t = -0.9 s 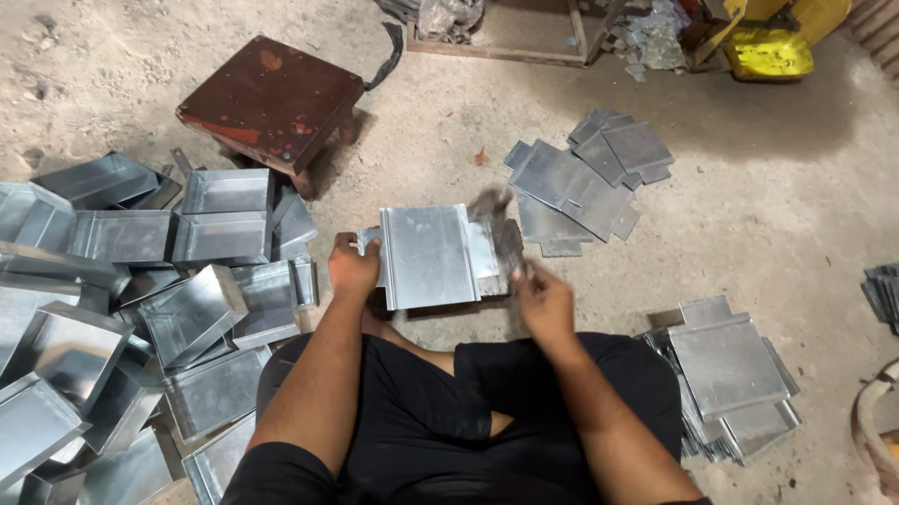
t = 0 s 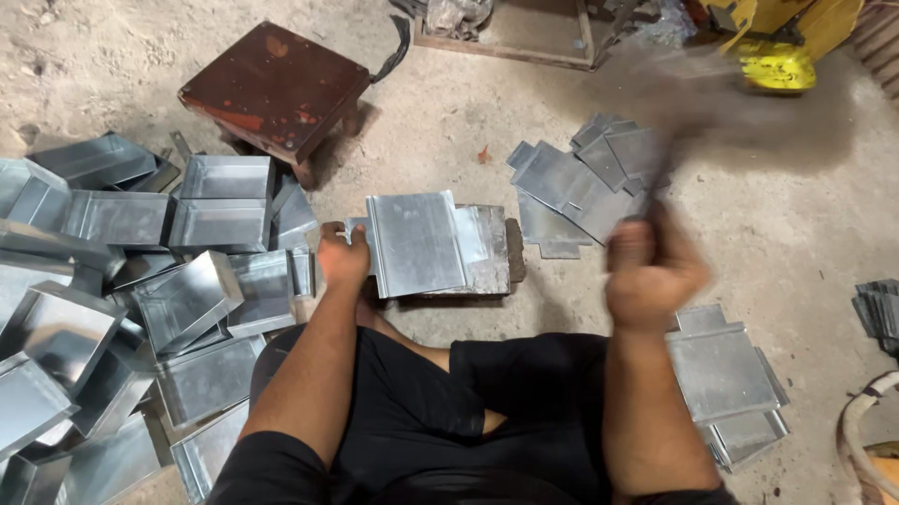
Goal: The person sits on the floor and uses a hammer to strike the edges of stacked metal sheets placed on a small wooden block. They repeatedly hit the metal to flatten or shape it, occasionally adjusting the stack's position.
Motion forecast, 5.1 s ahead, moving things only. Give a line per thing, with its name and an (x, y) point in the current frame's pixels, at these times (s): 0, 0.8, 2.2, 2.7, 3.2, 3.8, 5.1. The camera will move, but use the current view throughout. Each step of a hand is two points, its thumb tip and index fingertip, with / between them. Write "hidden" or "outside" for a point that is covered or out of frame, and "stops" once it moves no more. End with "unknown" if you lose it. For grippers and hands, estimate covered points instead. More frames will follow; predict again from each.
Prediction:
hammer with dark handle: (670, 147) (791, 258) (743, 204) (540, 196) (481, 254) (497, 253) (550, 259)
notched galvanized metal sheet: (417, 243) (422, 249) (407, 238) (407, 240) (404, 233) stops
left hand: (360, 231)/(342, 231) (378, 240)/(352, 237) (369, 235)/(328, 228) (373, 236)/(331, 228) (368, 229)/(326, 223) stops
right hand: (624, 227)/(638, 203) (710, 282)/(728, 238) (651, 257)/(647, 225) (539, 239)/(552, 218) (488, 288)/(493, 266) (502, 283)/(504, 268) (532, 289)/(533, 263)

